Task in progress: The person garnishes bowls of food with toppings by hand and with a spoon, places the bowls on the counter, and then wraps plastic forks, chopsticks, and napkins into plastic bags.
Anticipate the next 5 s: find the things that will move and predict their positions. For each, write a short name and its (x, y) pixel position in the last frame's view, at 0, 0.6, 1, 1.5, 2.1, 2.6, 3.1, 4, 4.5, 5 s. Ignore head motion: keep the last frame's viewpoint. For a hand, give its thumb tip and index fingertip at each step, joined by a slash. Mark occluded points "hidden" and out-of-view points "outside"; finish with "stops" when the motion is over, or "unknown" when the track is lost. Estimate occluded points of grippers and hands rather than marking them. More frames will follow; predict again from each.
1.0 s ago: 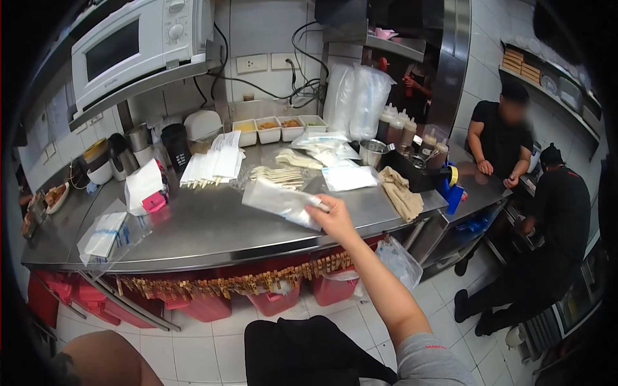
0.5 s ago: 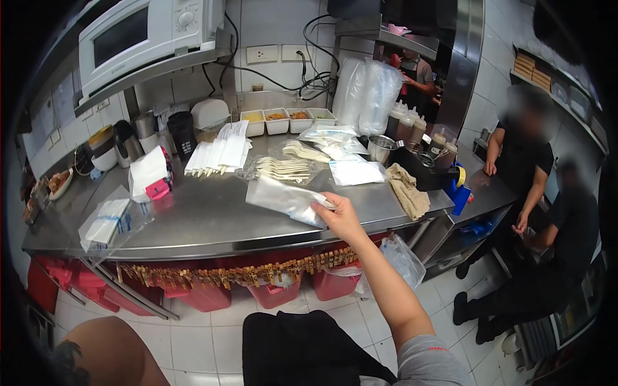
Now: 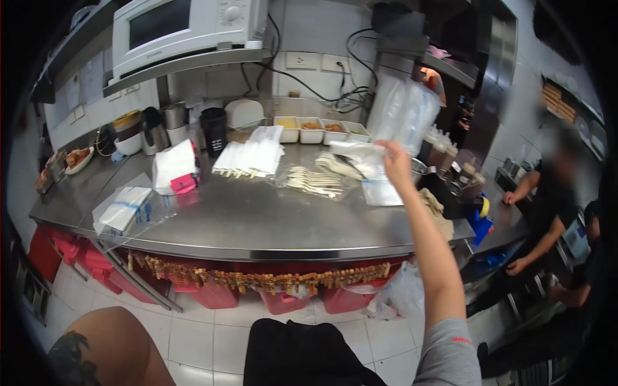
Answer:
clear bag packed with cutlery and napkin: (357, 158) (366, 140) stops
empty clear plastic bag: (122, 205) (122, 205) (122, 205) (122, 205) (122, 205) (118, 199) (263, 199) (275, 163) (284, 178) (294, 154)
right hand: (386, 158)/(377, 143) (273, 196)/(266, 184) (262, 206)/(260, 200) (278, 195)/(276, 194) (280, 199)/(277, 199) (271, 197)/(271, 197) (288, 175)/(284, 167) (307, 153)/(311, 151) (293, 164)/(299, 169) (323, 149)/(327, 154)

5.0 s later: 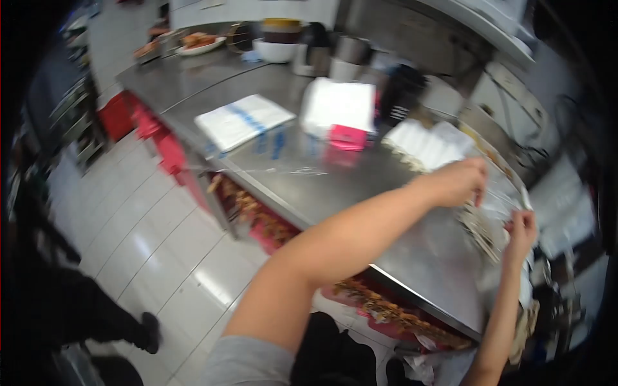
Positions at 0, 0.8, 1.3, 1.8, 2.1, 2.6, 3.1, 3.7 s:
empty clear plastic bag: (495, 199) (442, 86) (447, 101) (448, 102) (448, 100) (442, 99) (465, 157) (483, 167)
folded white paper napkin: hidden (451, 164) (453, 166) (462, 160) (462, 166) (464, 158) (467, 197) (463, 203)
left hand: (469, 192)/(478, 199) (425, 110)/(416, 72) (432, 113)/(428, 75) (433, 114)/(431, 77) (432, 112)/(432, 75) (427, 118)/(433, 101) (464, 182)/(454, 184) (459, 176)/(456, 183)
right hand: (515, 211)/(515, 218) (446, 164)/(453, 175) (448, 174)/(452, 179) (468, 161)/(474, 163) (465, 168)/(474, 162) (471, 164)/(475, 158) (482, 206)/(482, 200) (476, 208)/(480, 203)

